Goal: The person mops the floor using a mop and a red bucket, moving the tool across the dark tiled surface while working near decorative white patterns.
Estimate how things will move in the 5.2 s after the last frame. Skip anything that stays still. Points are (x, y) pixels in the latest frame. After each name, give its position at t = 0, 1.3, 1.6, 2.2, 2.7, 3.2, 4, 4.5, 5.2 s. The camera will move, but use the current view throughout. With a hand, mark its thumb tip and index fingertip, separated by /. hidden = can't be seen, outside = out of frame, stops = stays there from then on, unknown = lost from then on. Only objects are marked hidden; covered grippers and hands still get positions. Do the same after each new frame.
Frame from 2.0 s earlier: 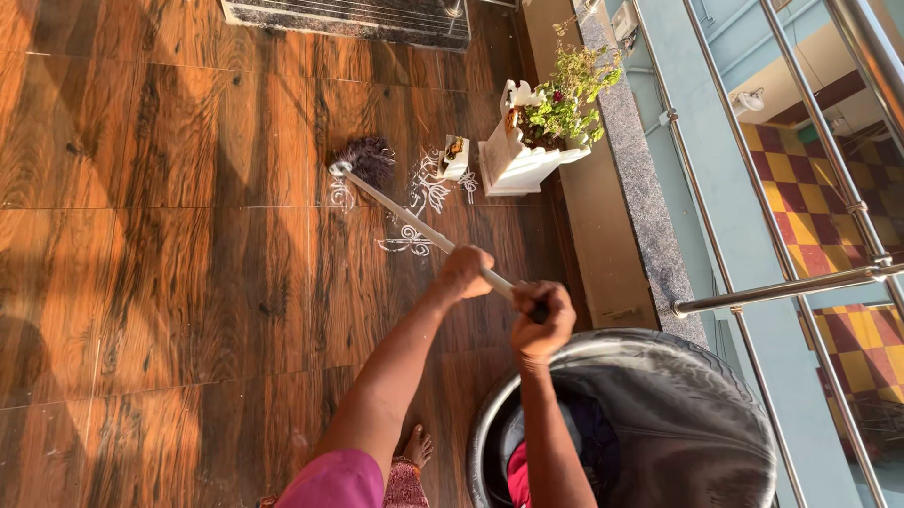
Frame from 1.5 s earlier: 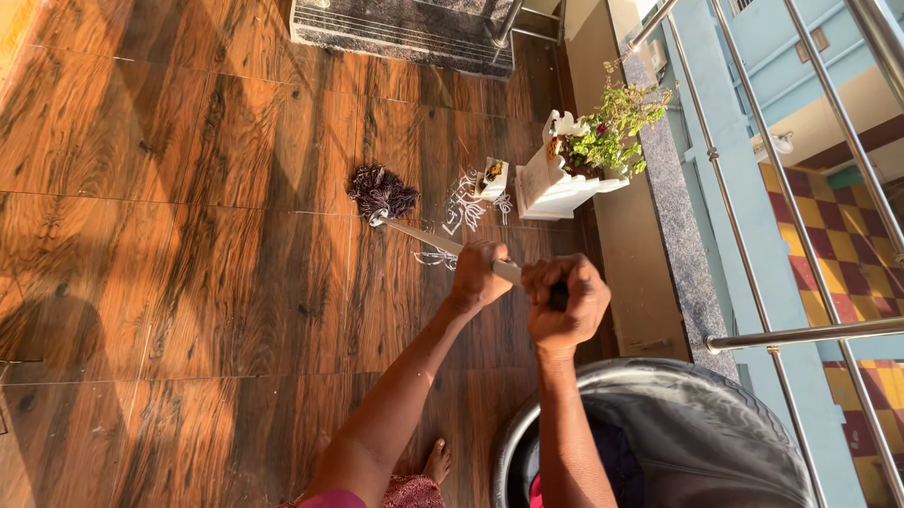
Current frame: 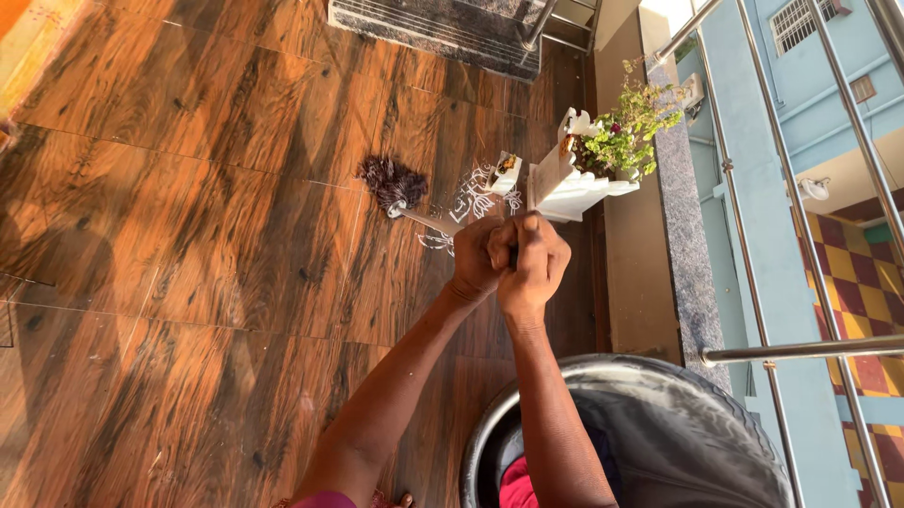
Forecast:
string mop with long handle: (435, 224) (426, 193) (411, 212) (398, 187) (390, 220) (366, 205) (354, 209) (402, 250) (388, 233)
left hand: (520, 243)/(506, 239) (480, 247)/(467, 243) (468, 250)/(456, 251) (475, 228)/(460, 228) (481, 233)/(466, 236) (451, 244)/(438, 249) (439, 247)/(422, 254) (516, 286)/(492, 281) (472, 274)/(453, 282)
right hand: (538, 222)/(508, 246) (471, 234)/(457, 257) (463, 227)/(448, 256) (458, 215)/(441, 222) (483, 226)/(464, 240) (433, 231)/(431, 259) (415, 247)/(407, 268) (528, 290)/(500, 290) (458, 277)/(440, 292)

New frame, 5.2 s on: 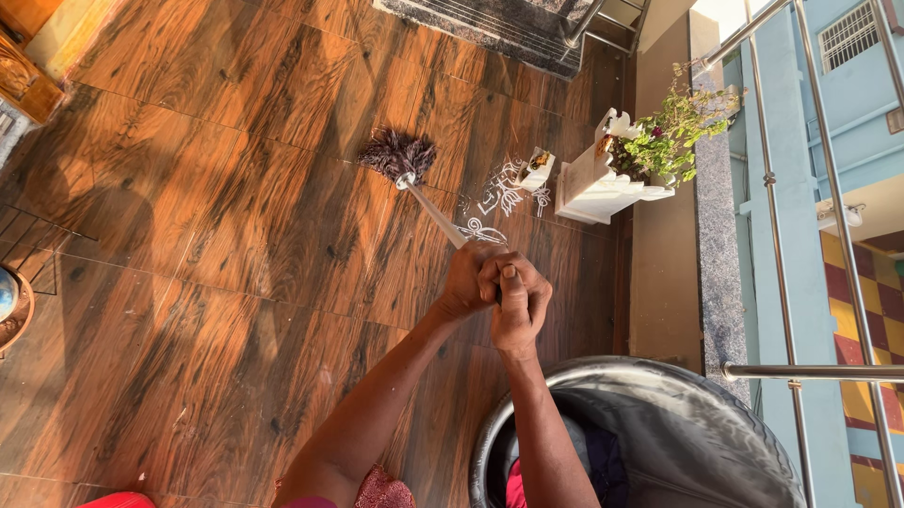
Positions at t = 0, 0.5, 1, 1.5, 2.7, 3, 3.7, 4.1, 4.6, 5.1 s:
string mop with long handle: (441, 220) (434, 170) (436, 179) (433, 118) (445, 114) (427, 108) (393, 79) (369, 94) (367, 105) (367, 104)
left hand: (517, 268)/(495, 274) (504, 220)/(488, 219) (527, 234)/(505, 240) (490, 193)/(478, 187) (526, 172)/(507, 173) (500, 163)/(484, 167) (452, 92)/(448, 104) (417, 118)/(409, 125) (445, 120)/(438, 113) (441, 133)/(435, 135)
right hand: (511, 269)/(490, 282) (507, 213)/(481, 222) (535, 214)/(505, 227) (488, 168)/(471, 173) (556, 122)/(536, 121) (510, 134)/(493, 139) (460, 61)/(446, 82) (398, 84)/(390, 100) (436, 83)/(419, 103) (431, 117)/(420, 126)

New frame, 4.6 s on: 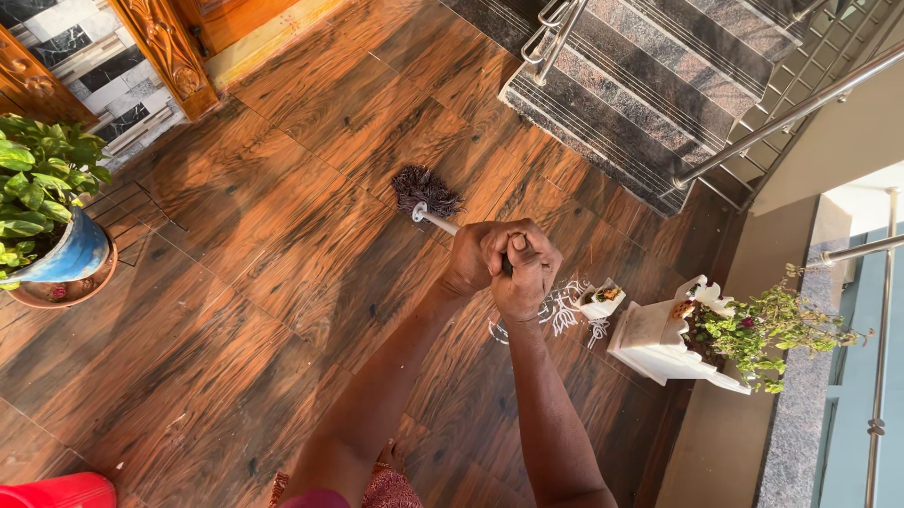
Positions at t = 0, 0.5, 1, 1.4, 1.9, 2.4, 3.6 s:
string mop with long handle: (446, 226) (450, 213) (458, 188) (425, 165) (411, 128) (377, 157) (388, 156)
left hand: (521, 254)/(516, 244) (514, 257)/(507, 257) (518, 224)/(507, 223) (486, 228)/(470, 228) (463, 185)/(456, 180) (452, 201)/(437, 208) (455, 217)/(446, 211)
right hand: (520, 239)/(497, 249) (508, 250)/(493, 257) (513, 209)/(497, 215) (475, 217)/(457, 218) (453, 167)/(439, 169) (428, 181)/(410, 181) (446, 200)/(430, 205)

